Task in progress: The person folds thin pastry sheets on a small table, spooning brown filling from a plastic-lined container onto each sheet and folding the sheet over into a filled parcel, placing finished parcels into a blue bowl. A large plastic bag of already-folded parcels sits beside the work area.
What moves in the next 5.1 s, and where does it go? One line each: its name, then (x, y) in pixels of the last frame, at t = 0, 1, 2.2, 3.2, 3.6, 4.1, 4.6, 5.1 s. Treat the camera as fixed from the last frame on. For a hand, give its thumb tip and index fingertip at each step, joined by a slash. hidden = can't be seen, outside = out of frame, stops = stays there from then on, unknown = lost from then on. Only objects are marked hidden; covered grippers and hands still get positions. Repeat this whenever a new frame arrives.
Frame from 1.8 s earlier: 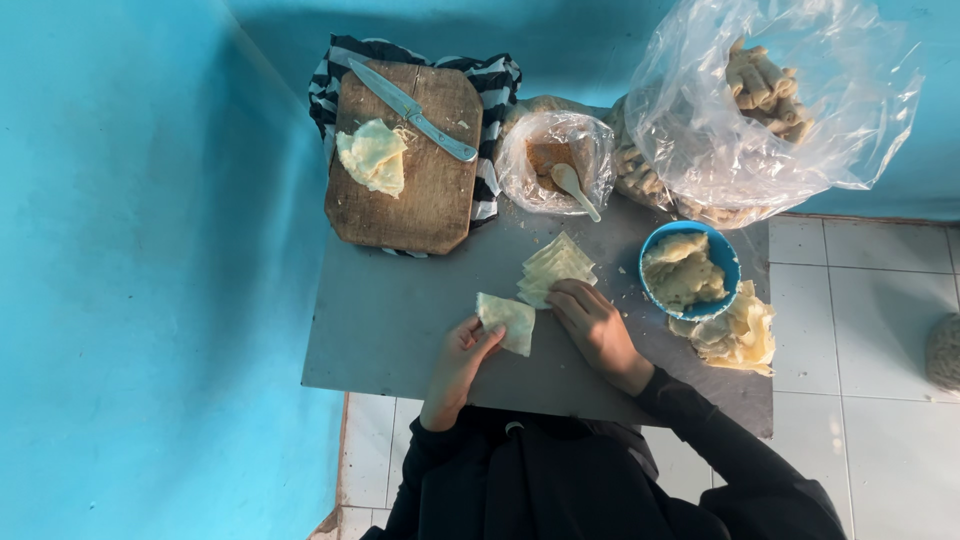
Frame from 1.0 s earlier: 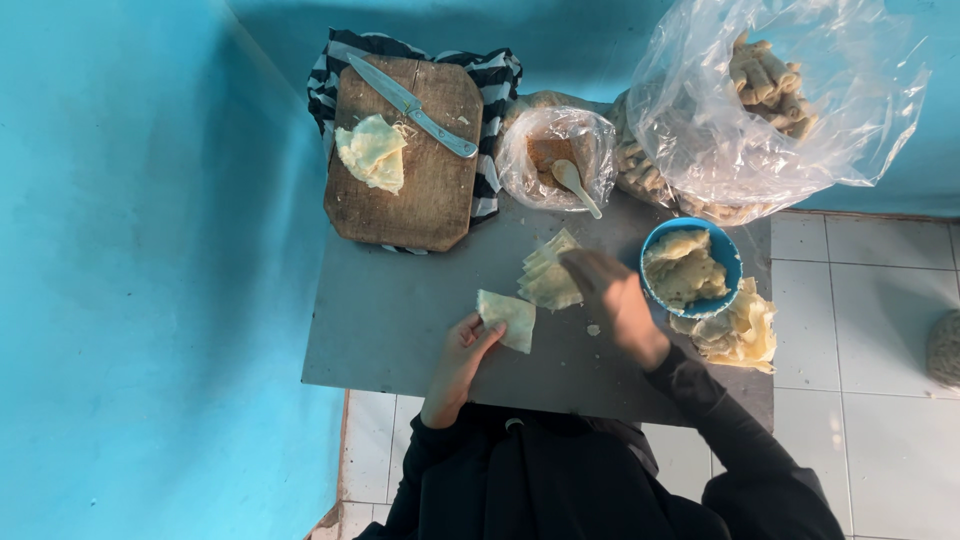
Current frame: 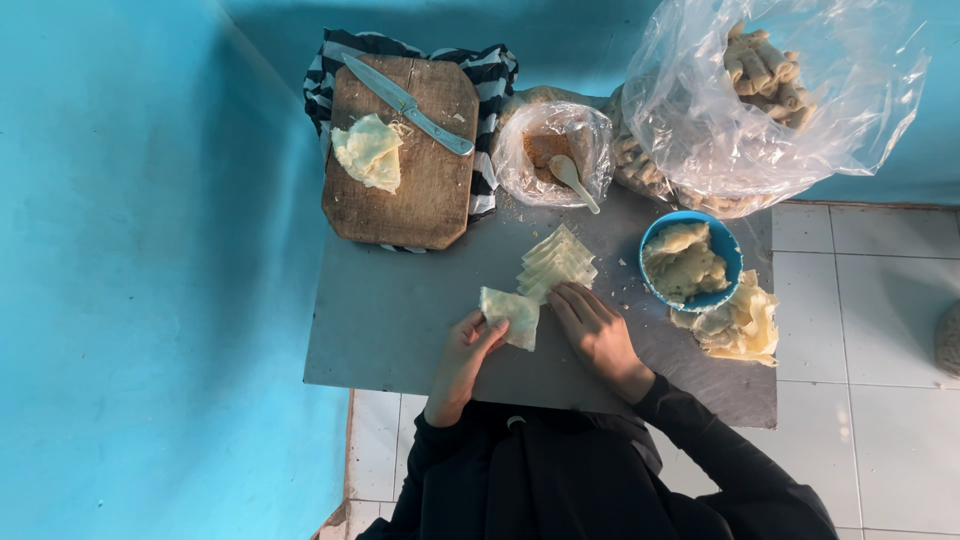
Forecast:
thin square pastry sheet: (511, 316) (539, 295) (548, 295) (554, 316) (547, 312) (523, 308) (501, 296) (497, 296)
thin square pastry sheet: hidden hidden hidden hidden hidden (587, 261) (553, 288) (554, 293)
left hand: (503, 320)/(512, 308) (519, 303)/(533, 297) (537, 312)/(554, 297) (546, 314)/(546, 325) (533, 299)/(550, 299) (504, 309)/(520, 309) (484, 300)/(506, 288) (479, 300)/(500, 287)
right hand: (563, 315)/(552, 291) (572, 316)/(566, 297) (558, 323)/(566, 308) (568, 307)/(569, 294) (558, 299)/(559, 283) (610, 257)/(607, 250) (573, 311)/(567, 283) (566, 335)/(551, 310)

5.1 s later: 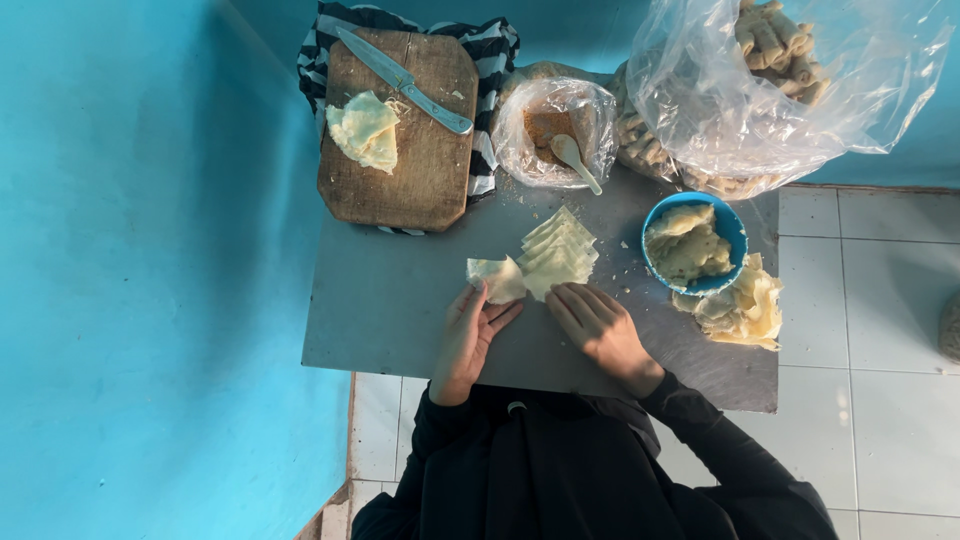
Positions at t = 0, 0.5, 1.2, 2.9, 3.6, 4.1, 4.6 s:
thin square pastry sheet: (497, 279) (472, 276) (538, 305) (562, 301) stops
left hand: (478, 283)/(499, 270) (458, 286)/(477, 273) (531, 312)/(539, 313) (642, 366)/(714, 355) unknown
right hand: (566, 319)/(551, 293) (565, 322)/(552, 298) (564, 305)/(565, 293) (695, 277)/(706, 256) (670, 247)/(692, 230) (668, 246)/(681, 255) (677, 269)/(689, 243)

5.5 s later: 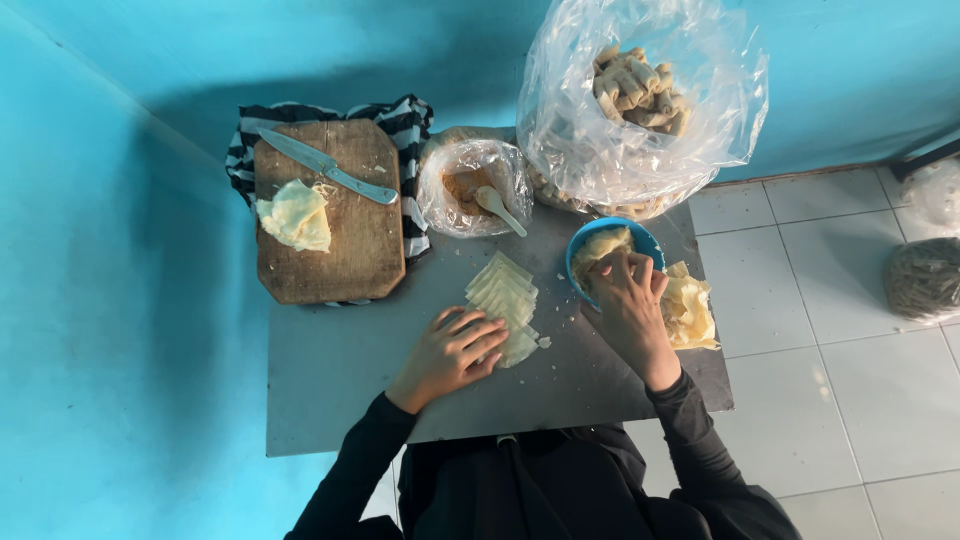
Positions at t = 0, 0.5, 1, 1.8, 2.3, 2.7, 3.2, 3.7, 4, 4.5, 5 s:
right hand: (582, 308)/(591, 274) (576, 309)/(595, 274) (532, 328)/(507, 315) (550, 333)/(517, 299) (543, 328)/(507, 297) (560, 308)/(560, 275) (575, 312)/(588, 268) (580, 309)/(590, 286) (573, 306)/(592, 275) (534, 328)/(507, 314) (544, 347)/(511, 313)

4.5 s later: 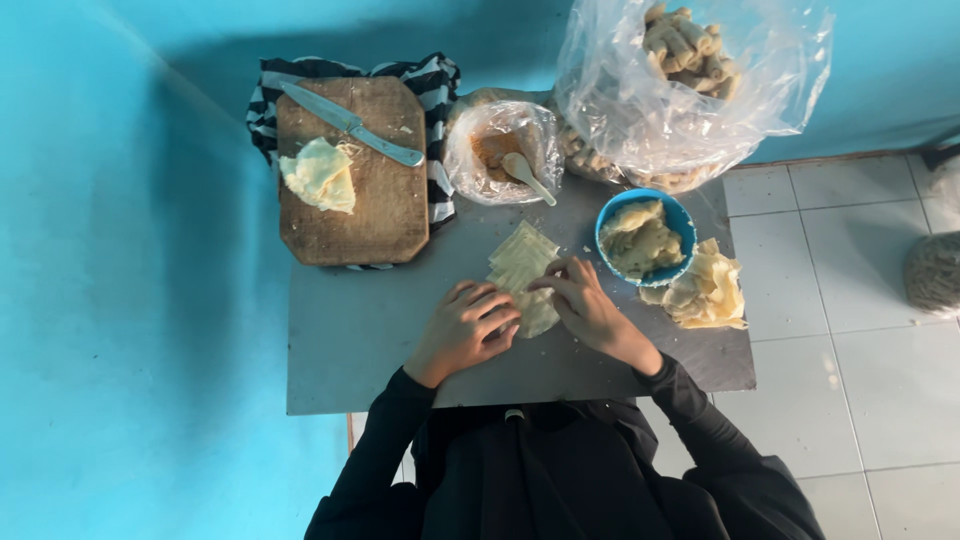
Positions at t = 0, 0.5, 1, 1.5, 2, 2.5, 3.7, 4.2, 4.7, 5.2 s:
left hand: (513, 326)/(514, 315) (514, 326)/(514, 314) (514, 325)/(514, 314) (513, 326)/(512, 316) (514, 326)/(514, 315) (512, 323)/(515, 308) (509, 319)/(516, 303) (512, 320)/(512, 294) (504, 306)/(514, 282) (502, 309)/(514, 284)
right hand: (558, 300)/(532, 284) (565, 320)/(534, 284) (567, 317)/(538, 281) (564, 318)/(533, 285) (565, 321)/(544, 270) (566, 309)/(534, 270) (614, 282)/(615, 261) (608, 289)/(609, 259) (558, 297)/(528, 261) (562, 289)/(542, 250)

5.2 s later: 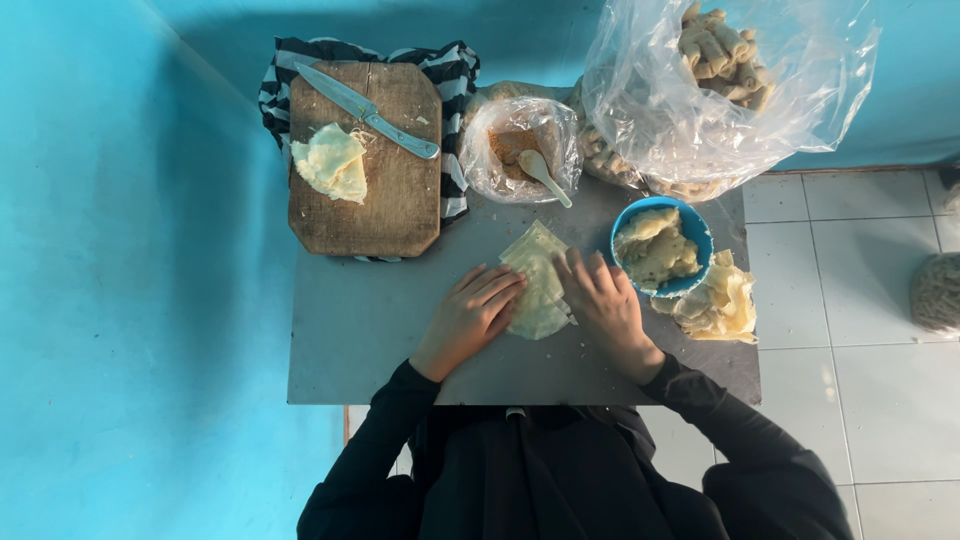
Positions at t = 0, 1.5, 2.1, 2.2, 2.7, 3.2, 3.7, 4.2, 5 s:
right hand: (572, 290)/(555, 250) (627, 285)/(626, 265) (614, 295)/(627, 258) (602, 296)/(602, 257) (569, 292)/(535, 252) (575, 285)/(537, 241) (574, 270)/(540, 223) (572, 258)/(548, 205) (549, 263)/(543, 222)

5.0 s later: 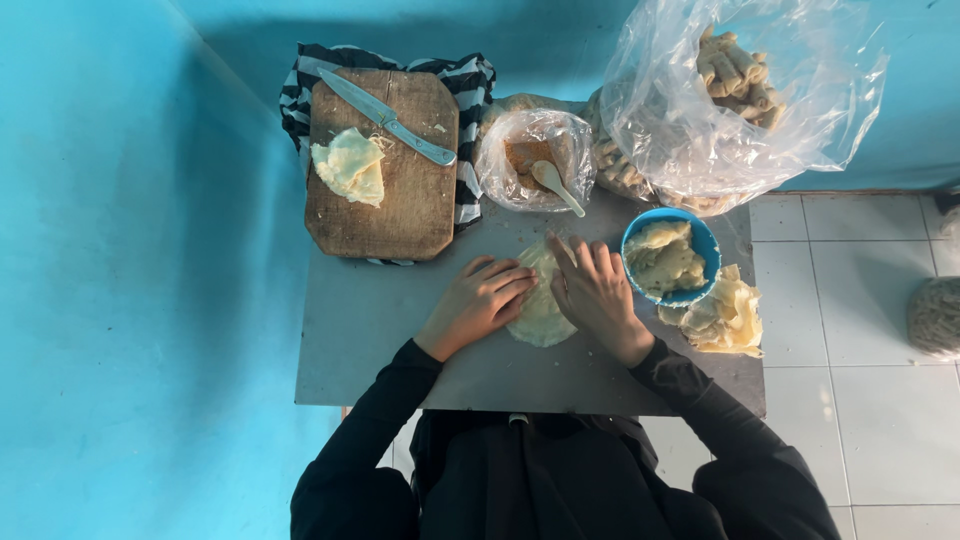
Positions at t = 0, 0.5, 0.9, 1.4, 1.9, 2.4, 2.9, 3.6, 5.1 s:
white plastic spoon: (555, 185) (555, 185) (555, 185) (555, 185) (555, 185) (555, 185) (555, 185) (555, 185) (539, 165)
left hand: (521, 300)/(534, 280) (521, 300)/(534, 280) (522, 301)/(534, 279) (522, 300)/(534, 279) (520, 301)/(533, 279) (533, 311)/(529, 290) (531, 314)/(523, 307) (530, 311)/(525, 306) (534, 319)/(536, 312)
right hand: (559, 273)/(554, 232) (556, 275)/(559, 234) (547, 285)/(547, 247) (550, 261)/(551, 228) (567, 276)/(564, 242) (540, 344)/(548, 296) (554, 348)/(554, 301) (594, 252)/(608, 232) (551, 179)/(549, 168)

